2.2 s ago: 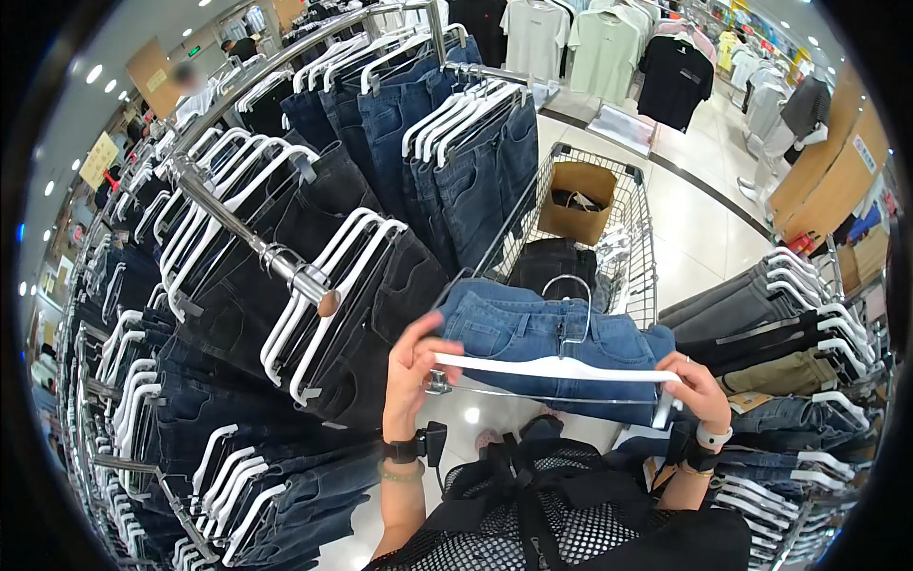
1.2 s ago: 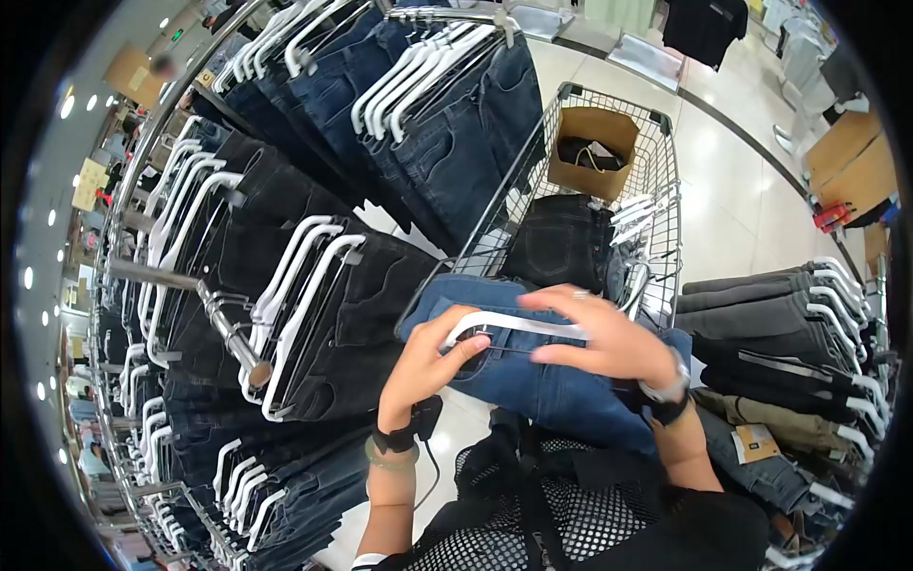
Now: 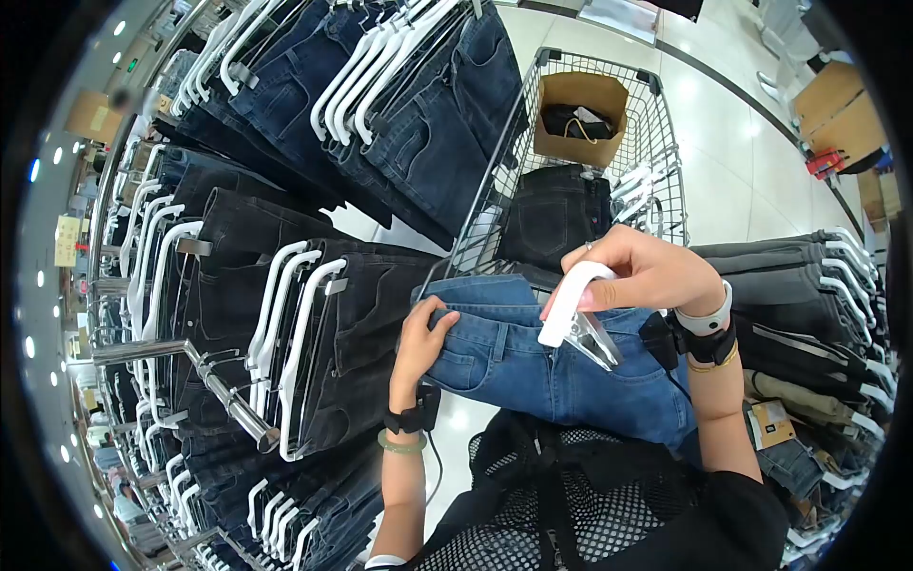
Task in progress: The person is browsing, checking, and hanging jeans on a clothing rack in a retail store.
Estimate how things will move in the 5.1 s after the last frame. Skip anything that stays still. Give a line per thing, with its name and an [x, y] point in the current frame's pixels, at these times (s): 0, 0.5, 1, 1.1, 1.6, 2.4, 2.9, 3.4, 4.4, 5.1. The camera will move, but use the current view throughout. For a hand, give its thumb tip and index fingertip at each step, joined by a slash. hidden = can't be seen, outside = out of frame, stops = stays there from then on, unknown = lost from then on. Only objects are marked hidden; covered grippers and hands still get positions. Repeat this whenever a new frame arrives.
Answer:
white clip hanger: [585, 277] [602, 270] [544, 285] [540, 283] [561, 274] [554, 287] [555, 287] [544, 292] [526, 268] [504, 262]
blue denim shorts: [556, 371] [556, 370] [553, 373] [550, 373] [552, 376] [539, 375] [538, 378] [546, 379] [589, 351] [588, 345]
left hand: [453, 314]/[442, 309] [453, 314]/[439, 314] [450, 325]/[432, 327] [448, 327]/[430, 329] [449, 330]/[428, 332] [450, 323]/[432, 324] [438, 329]/[421, 328] [425, 327]/[403, 324] [389, 308]/[412, 307] [376, 307]/[400, 314]
right hand: [576, 314]/[550, 313] [505, 267]/[517, 253] [477, 317]/[476, 303] [464, 307]/[467, 285] [455, 304]/[465, 283] [451, 314]/[459, 294] [444, 318]/[455, 297] [431, 328]/[436, 303] [637, 296]/[630, 276] [645, 309]/[652, 287]

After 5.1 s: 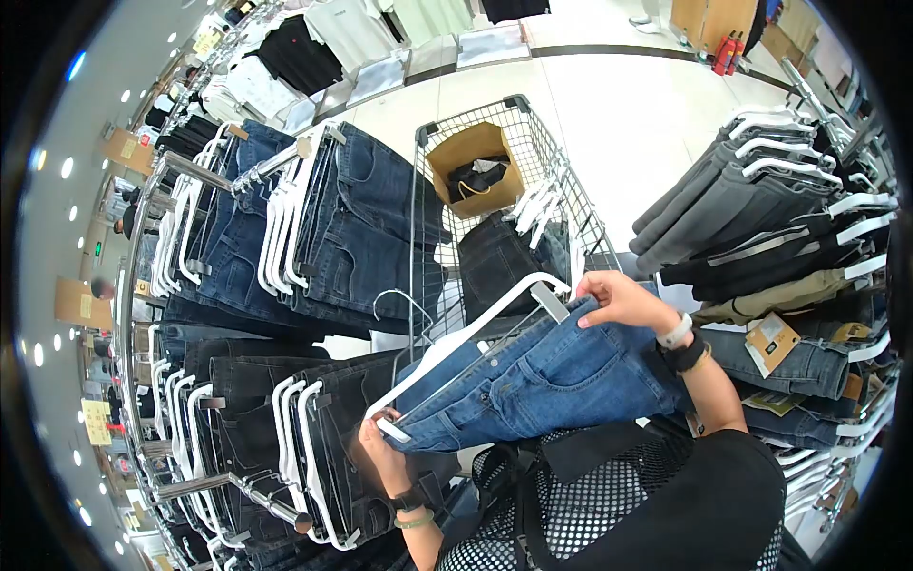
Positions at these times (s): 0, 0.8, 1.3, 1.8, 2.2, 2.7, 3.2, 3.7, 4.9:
white clip hanger: [451, 344] [453, 349] [481, 333] [480, 326] [459, 338] [453, 345] [463, 357] [505, 361] [337, 262]
blue denim shorts: [535, 383] [532, 387] [542, 399] [549, 394] [551, 394] [548, 396] [536, 410] [520, 430] [378, 306]
left hand: [366, 418]/[388, 417] [386, 411]/[384, 396] [564, 304]/[563, 281] [557, 317]/[553, 303] [548, 313]/[542, 298] [549, 308]/[540, 297] [563, 323]/[553, 308] [457, 382]/[430, 348] [309, 329]/[301, 336]
right hand: [582, 326]/[580, 303] [569, 331]/[566, 317] [573, 352]/[569, 330] [572, 353]/[570, 330] [584, 343]/[583, 327] [585, 342]/[589, 326] [593, 327]/[597, 311] [598, 345]/[597, 341] [634, 354]/[637, 351]

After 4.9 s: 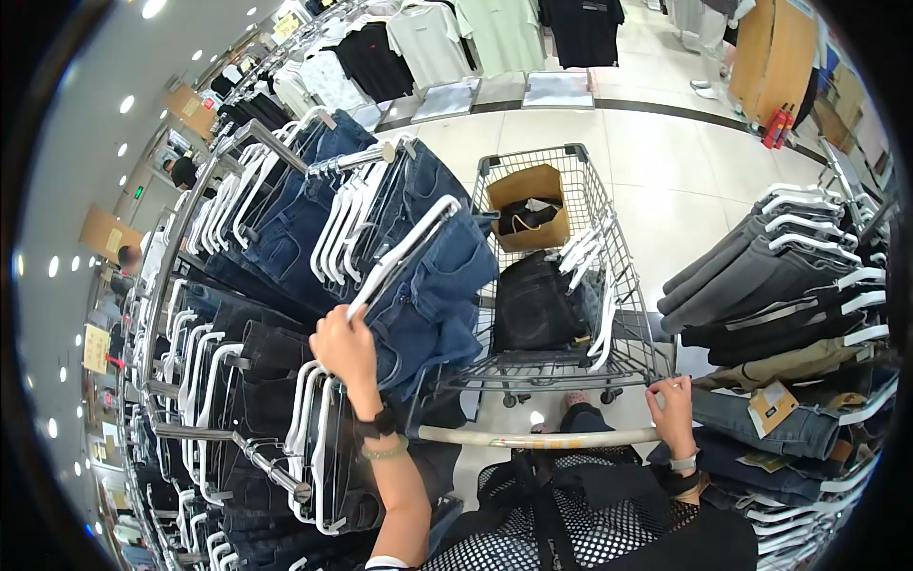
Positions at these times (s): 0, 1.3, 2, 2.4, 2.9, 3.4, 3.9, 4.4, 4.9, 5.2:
white clip hanger: [399, 254] [372, 192] [371, 205] stops
blue denim shorts: [428, 303] [425, 254] [416, 251] [410, 248] [418, 246] [424, 259] stops
wire shopping cart: [549, 293] [549, 293] [565, 277] [567, 270] [568, 275] [560, 290] [549, 311] [549, 322] [556, 325] [545, 331]
left hand: [359, 308]/[349, 312] [353, 231]/[341, 236] [444, 309]/[448, 291] [418, 277]/[423, 253] [468, 254]/[461, 241] [490, 280]/[489, 269] [468, 365]/[460, 325] [395, 408]/[379, 365] [476, 448]/[469, 434] [476, 448]/[472, 448]
right hand: [650, 396]/[652, 394] [653, 392]/[656, 391] [667, 395]/[664, 373] [673, 392]/[670, 369] [668, 404]/[667, 381] [680, 413]/[679, 394] [682, 420]/[682, 400] [681, 430]/[682, 411] stops

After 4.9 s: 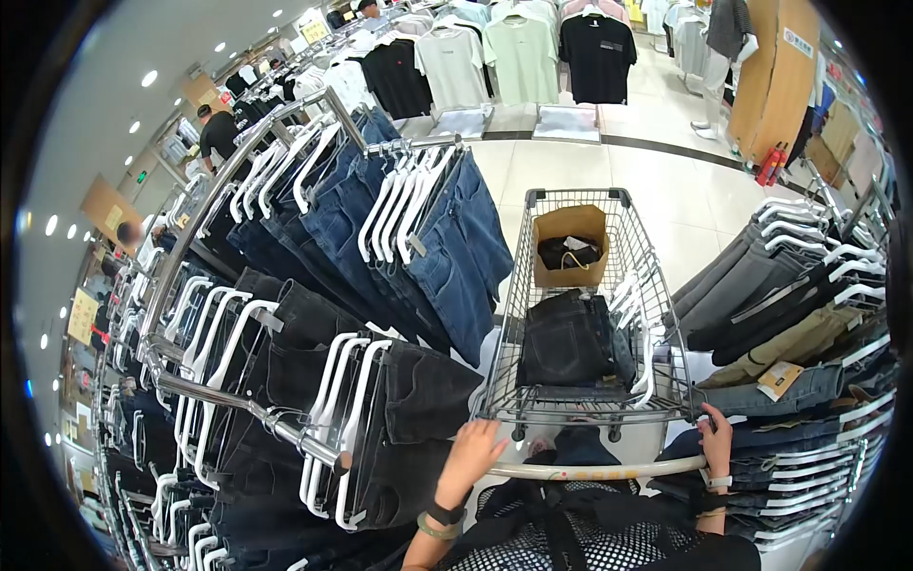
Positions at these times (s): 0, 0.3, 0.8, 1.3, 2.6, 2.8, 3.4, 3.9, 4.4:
white clip hanger: [419, 196] [419, 196] [419, 196] [419, 196] [419, 196] [419, 196] [438, 209] [436, 208] [430, 210]
wire shopping cart: [578, 324] [573, 326] [573, 325] [590, 287] [596, 198] stops
left hand: [506, 440]/[499, 426] [504, 442]/[499, 442] [514, 437]/[509, 437] [544, 364]/[538, 366] [495, 198]/[490, 182] [499, 165]/[483, 143] [492, 163]/[481, 159] stops
right hand: [703, 425]/[704, 405] [703, 423]/[701, 406] [710, 411]/[708, 401] [726, 351]/[723, 344] [478, 169]/[470, 151] [486, 178]/[479, 163] [501, 174]/[498, 172] stops

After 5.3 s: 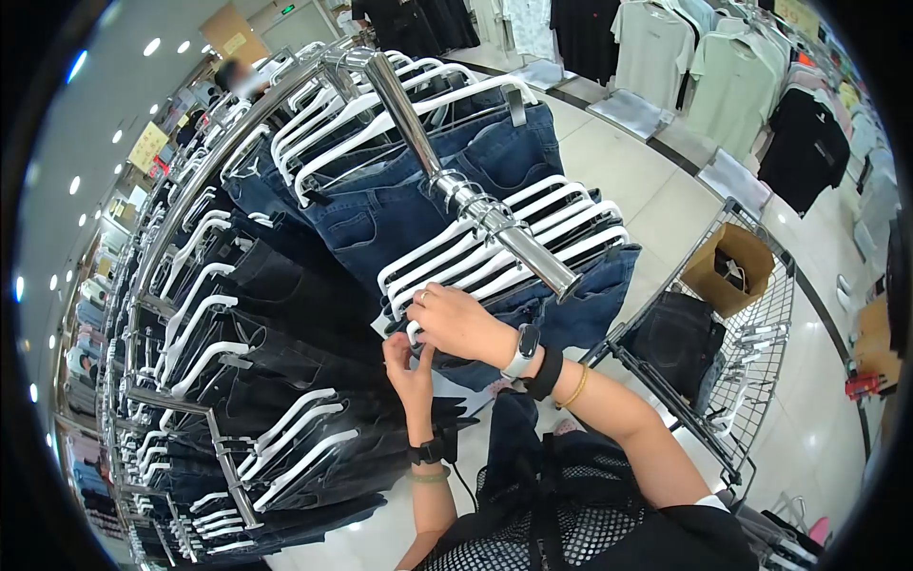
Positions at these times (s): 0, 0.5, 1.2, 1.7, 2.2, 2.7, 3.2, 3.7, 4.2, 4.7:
white clip hanger: [521, 273] [518, 278] [521, 279] [554, 306] [566, 314] [552, 323] [567, 324] [557, 316] [534, 247] [521, 242]
blue denim shorts: [549, 314] [544, 314] [553, 312] [597, 295] [605, 295] [601, 310] [605, 314] [604, 300] [554, 284] [535, 297]
white clip hanger: [508, 258] [508, 258] [508, 258] [508, 258] [498, 275] [518, 301] [539, 323] [532, 310] [540, 237] [521, 230]
dark blue denim shorts: hidden hidden hidden [482, 330] [483, 331] [538, 311] [547, 341] [536, 326] [532, 266] [503, 263]
white clip hanger: [494, 248] [494, 248] [494, 248] [494, 248] [494, 248] [494, 248] [494, 248] [511, 290] [504, 227] [485, 225]
dark blue denim shorts: hidden hidden hidden hidden hidden [446, 335] [446, 335] [534, 296] [483, 254] [451, 258]
left hand: [430, 345]/[407, 338] [427, 352]/[407, 352] [424, 358]/[405, 359] [442, 374]/[429, 353] [445, 353]/[419, 342] [472, 403]/[464, 388] [436, 379]/[409, 359] [475, 409]/[476, 392] [492, 368]/[442, 333] [443, 325]/[408, 309]
right hand: [423, 339]/[418, 320] [429, 343]/[433, 324] [430, 350]/[431, 326] [479, 408]/[488, 378] [498, 423]/[510, 393] [476, 418]/[456, 368] [486, 425]/[509, 395] [471, 403]/[473, 365] [446, 361]/[456, 332] [639, 446]/[648, 416]

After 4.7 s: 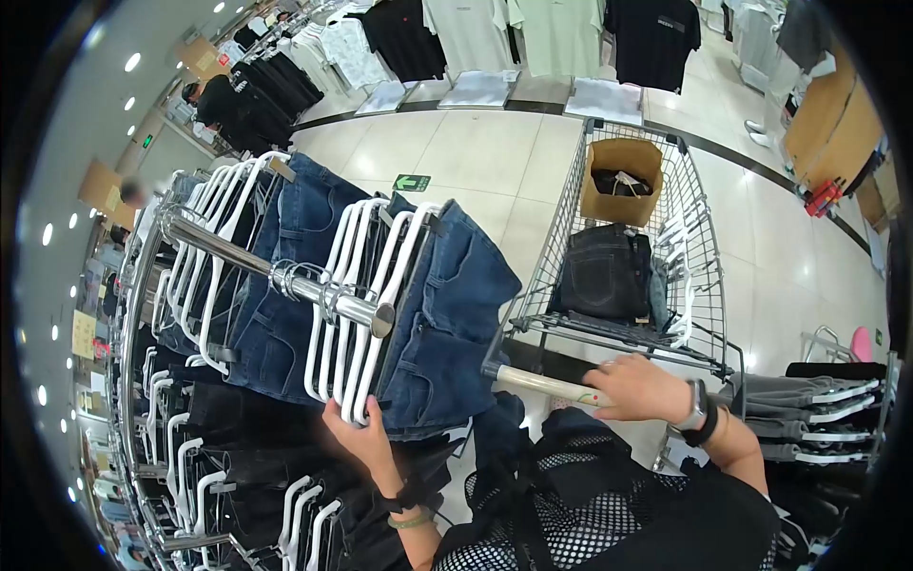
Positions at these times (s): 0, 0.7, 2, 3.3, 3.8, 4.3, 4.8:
white clip hanger: [391, 293] [394, 333] [389, 323] stops
wire shopping cart: [622, 264] [616, 285] [599, 354] [585, 499] [552, 557] [528, 569] [529, 570]
white clip hanger: [374, 290] [369, 334] [361, 332] hidden hidden hidden hidden
dark blue denim shorts: [381, 321] [379, 365] [352, 408] hidden hidden hidden hidden
left hand: [364, 397]/[331, 397] [394, 420]/[370, 413] [393, 429]/[359, 410] [477, 569]/[469, 569] outside outside outside
right hand: [596, 415]/[591, 383] [612, 412]/[629, 401] [566, 485]/[587, 483] outside outside [500, 555]/[509, 545] [541, 508]/[557, 485]

